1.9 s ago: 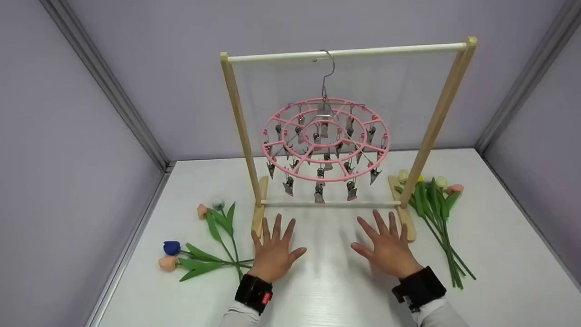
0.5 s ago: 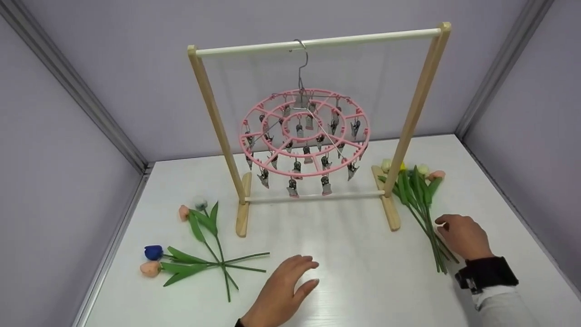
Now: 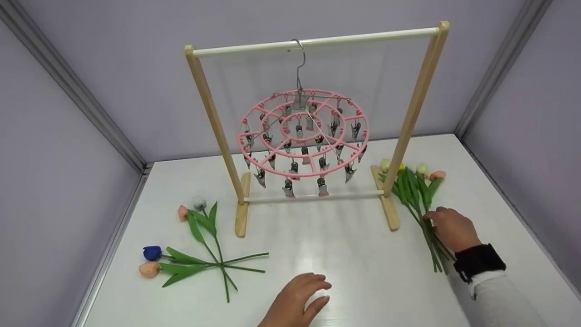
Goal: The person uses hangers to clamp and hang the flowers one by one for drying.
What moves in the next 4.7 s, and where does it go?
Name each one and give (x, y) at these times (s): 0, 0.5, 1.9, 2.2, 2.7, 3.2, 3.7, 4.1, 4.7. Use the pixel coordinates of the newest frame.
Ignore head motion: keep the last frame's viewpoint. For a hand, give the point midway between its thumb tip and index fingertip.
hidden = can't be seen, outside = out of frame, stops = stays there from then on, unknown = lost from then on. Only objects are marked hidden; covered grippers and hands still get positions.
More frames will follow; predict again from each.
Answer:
cream artificial tulip: (428, 212) (438, 199) (393, 204) (368, 223) (352, 233) (343, 232) (320, 222) (307, 212) (296, 201)
left hand: (330, 289) (338, 291) (352, 240) (353, 237) (351, 238) (345, 236) (325, 222) (312, 212) (301, 201)
right hand: (428, 220) (436, 200) (387, 205) (363, 221) (348, 232) (342, 234) (326, 193) (304, 187) (311, 179)

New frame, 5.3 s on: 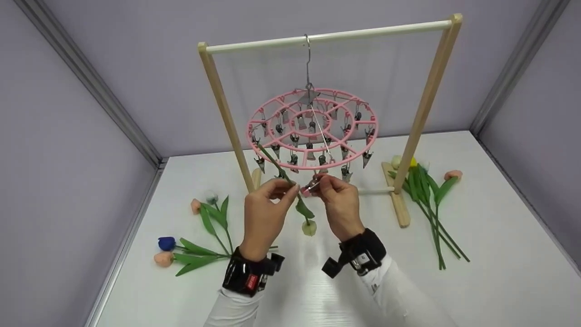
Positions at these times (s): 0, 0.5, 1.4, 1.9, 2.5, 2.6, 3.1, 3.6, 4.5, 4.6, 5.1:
cream artificial tulip: (295, 188) (299, 185) (300, 187) (299, 186) (288, 186) (285, 185) (278, 185) (275, 186) (287, 186) stops
left hand: (299, 185) (303, 183) (303, 184) (302, 184) (290, 182) (287, 181) (280, 180) (278, 182) (287, 214) (291, 221) (314, 247)
right hand: (317, 176) (316, 178) (314, 180) (312, 178) (314, 193) (318, 195) (347, 197) (376, 202) (431, 217) (436, 217) (432, 226)

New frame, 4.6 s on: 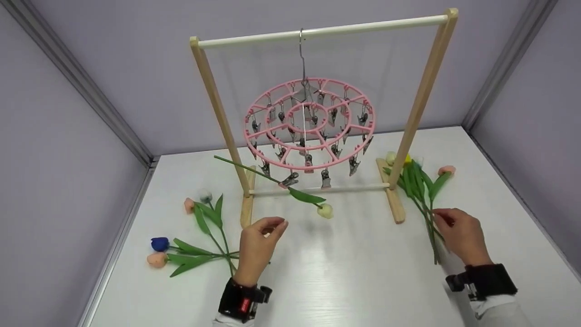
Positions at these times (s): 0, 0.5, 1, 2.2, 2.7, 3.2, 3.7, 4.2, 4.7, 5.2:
light blue artificial tulip: hidden (427, 214) (429, 214) (451, 179) (422, 189) (374, 221) (323, 240) (302, 234) (304, 231) (301, 228)
left hand: (287, 219) (311, 245) (318, 252) (313, 250) (305, 248) (305, 243) (307, 220) (293, 214) (303, 219) (306, 226)
right hand: (431, 212) (427, 221) (428, 230) (446, 173) (423, 181) (374, 204) (315, 226) (307, 239) (308, 242) (332, 212)

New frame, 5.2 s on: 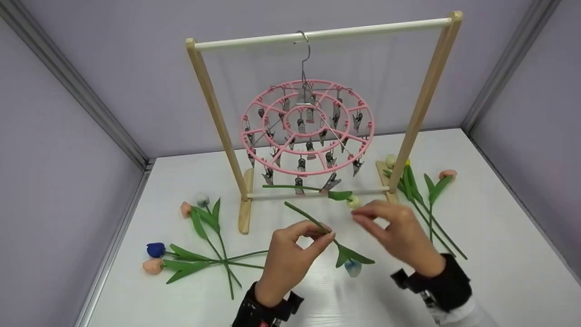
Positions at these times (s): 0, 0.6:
right hand: (353, 213) (354, 157)

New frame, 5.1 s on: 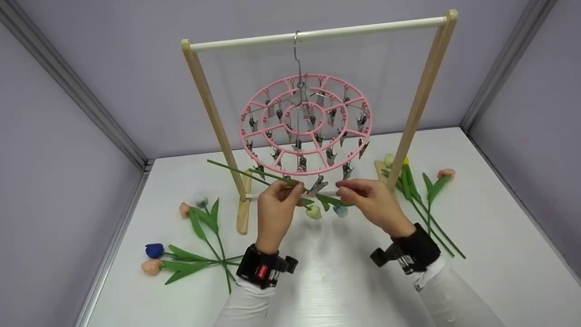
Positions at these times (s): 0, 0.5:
right hand: (337, 187) (353, 190)

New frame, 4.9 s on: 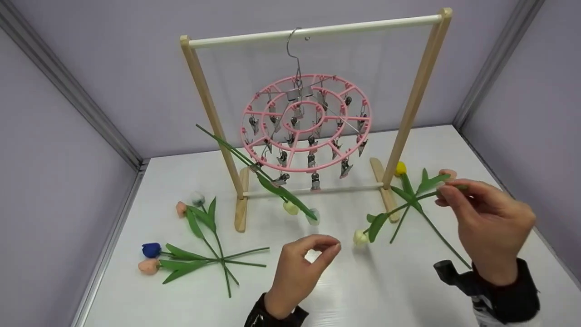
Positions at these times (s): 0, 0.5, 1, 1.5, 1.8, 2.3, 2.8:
cream artificial tulip: (400, 208) (361, 211) (346, 217) (330, 213) (326, 215) (318, 210) (308, 201)
left hand: (340, 242) (357, 217) (350, 220) (332, 206) (327, 206) (319, 202) (308, 194)
right hand: (443, 184) (369, 181) (350, 183) (335, 220) (329, 224) (326, 182) (311, 183)

